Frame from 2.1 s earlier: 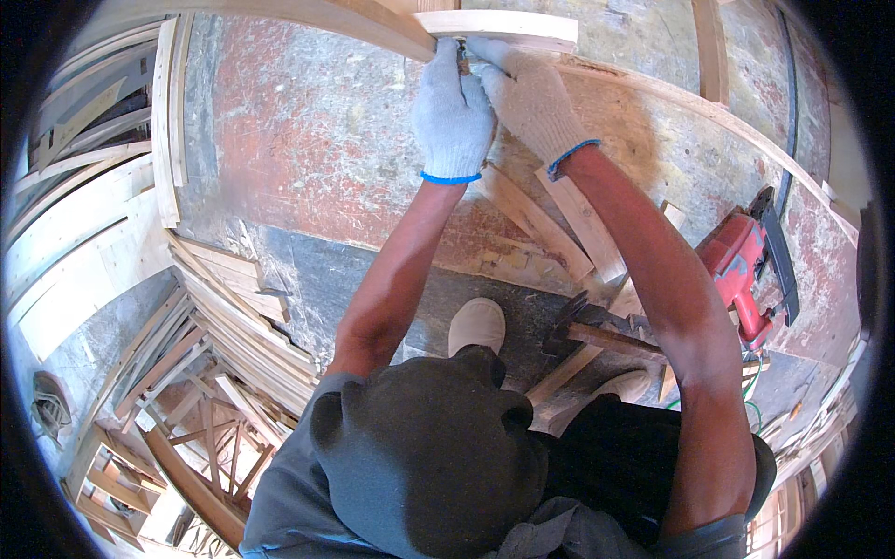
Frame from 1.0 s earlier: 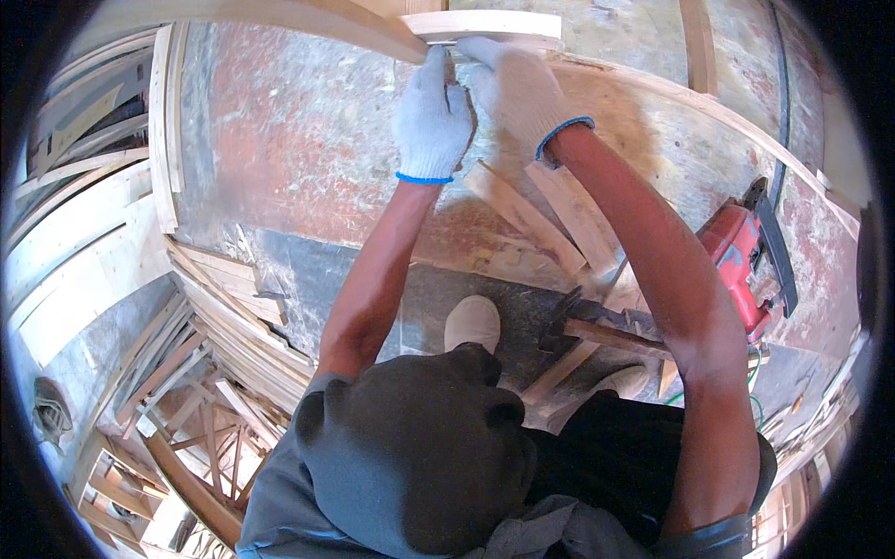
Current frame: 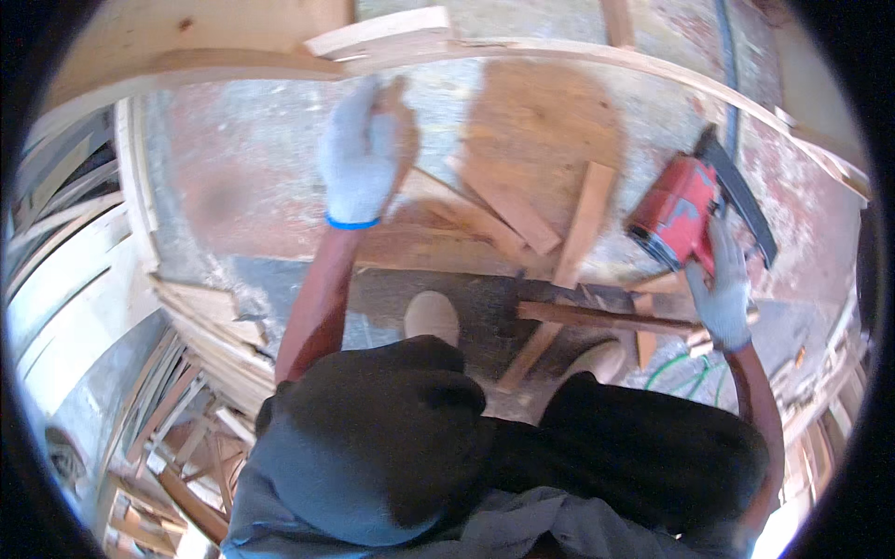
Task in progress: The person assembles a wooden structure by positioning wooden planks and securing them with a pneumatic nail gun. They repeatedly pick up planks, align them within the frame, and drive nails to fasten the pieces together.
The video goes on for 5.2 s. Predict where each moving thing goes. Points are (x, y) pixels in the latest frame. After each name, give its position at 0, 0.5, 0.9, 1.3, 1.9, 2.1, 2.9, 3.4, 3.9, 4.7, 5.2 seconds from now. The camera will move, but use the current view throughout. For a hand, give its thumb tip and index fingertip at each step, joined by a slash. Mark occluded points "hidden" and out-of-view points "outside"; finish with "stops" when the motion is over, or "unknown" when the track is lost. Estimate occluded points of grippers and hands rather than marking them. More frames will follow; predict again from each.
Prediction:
red pneumatic nail gun: (695, 210) (697, 209) (549, 258) (420, 205) (394, 162) (383, 158) (486, 222) (498, 227) (498, 225) (455, 182) (422, 148)
left hand: (381, 113)/(374, 82) outside outside outside outside outside (398, 32)/(407, 12) (358, 61)/(369, 54) (339, 52)/(356, 42) (349, 111)/(360, 102) (317, 125)/(322, 121)
right hand: (698, 260)/(714, 218) (696, 233)/(717, 183) (598, 251)/(597, 192) (445, 214)/(434, 180) (405, 167)/(404, 138) (402, 164)/(400, 135) (504, 217)/(507, 191) (520, 231)/(525, 192) (522, 229)/(525, 186) (480, 184)/(470, 154) (441, 150)/(439, 124)

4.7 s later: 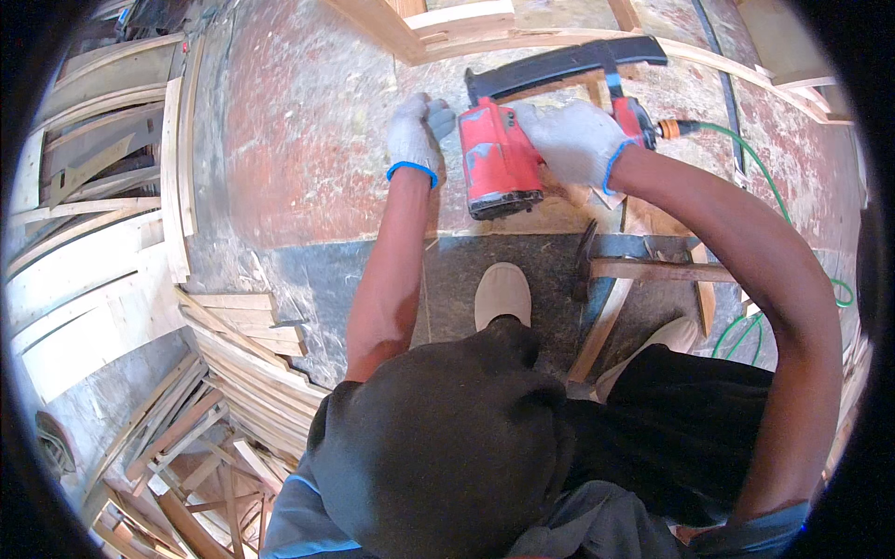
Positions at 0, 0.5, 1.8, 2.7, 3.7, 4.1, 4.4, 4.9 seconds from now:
red pneumatic nail gun: (534, 126) (502, 109) (576, 115) (580, 120) (692, 108) (776, 164) (790, 184) (775, 159)
short wooden plank with dark end: hidden hidden (716, 224) (716, 224) (716, 224) (716, 224) (716, 224) (684, 168)
left hand: (422, 98)/(430, 94) (388, 113)/(393, 112) (433, 79)/(432, 67) (436, 46)/(442, 41) (549, 172)/(564, 152) (559, 184)/(584, 159) (673, 227)/(678, 207) (643, 171)/(649, 165)
right hand: (547, 145)/(537, 119) (510, 120)/(506, 101) (582, 130)/(584, 103) (590, 136)/(591, 108) (701, 115)/(708, 100) (749, 138)/(755, 143) (752, 132)/(759, 151) (749, 131)/(752, 138)

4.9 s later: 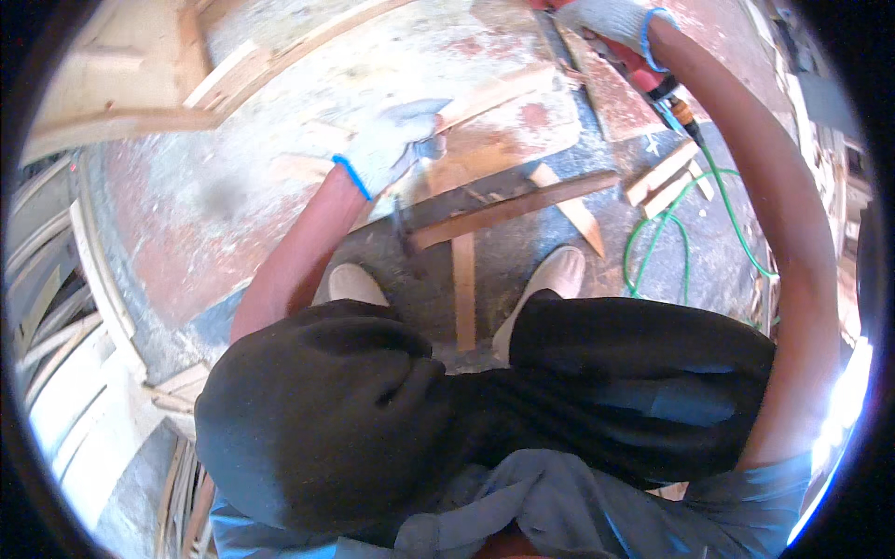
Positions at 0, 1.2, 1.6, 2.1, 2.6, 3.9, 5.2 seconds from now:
red pneumatic nail gun: (613, 39) (563, 77) (557, 103) stops
short wooden plank with dark end: (489, 96) (269, 113) (267, 93) (267, 83) (266, 78) stops
left hand: (437, 122)/(451, 111) (278, 109)/(310, 101) (284, 81)/(309, 78) (286, 66)/(314, 69) (255, 81)/(284, 75) (248, 80)/(269, 84) (246, 81)/(277, 82)
right hand: (563, 23)/(576, 29) (576, 99)/(565, 63) (355, 79)/(363, 46) (321, 61)/(327, 50) (321, 37)/(337, 36) (310, 26)/(313, 12) (307, 53)/(319, 38)

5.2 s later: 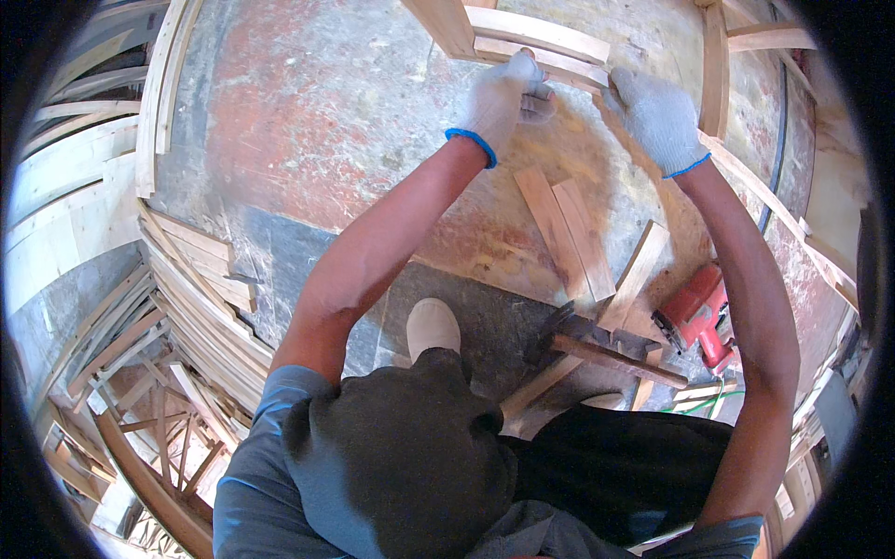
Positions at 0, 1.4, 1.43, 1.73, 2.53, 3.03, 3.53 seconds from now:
red pneumatic nail gun: (702, 310) (702, 310) (702, 310) (703, 306) (748, 208) (719, 182) (714, 180)
short wooden plank with dark end: (543, 60) (567, 69) (569, 70) (572, 73) stops
left hand: (524, 50)/(545, 80) (513, 58)/(538, 13) (513, 58)/(538, 12) (511, 57)/(539, 13) (514, 53)/(540, 13) (517, 52)/(543, 15) (531, 69)/(537, 28)
right hand: (604, 96)/(622, 92) (726, 271)/(735, 246) (718, 302)/(732, 272) (689, 339)/(716, 307) (765, 217)/(757, 240) (724, 186)/(719, 202) (706, 186)/(700, 200)

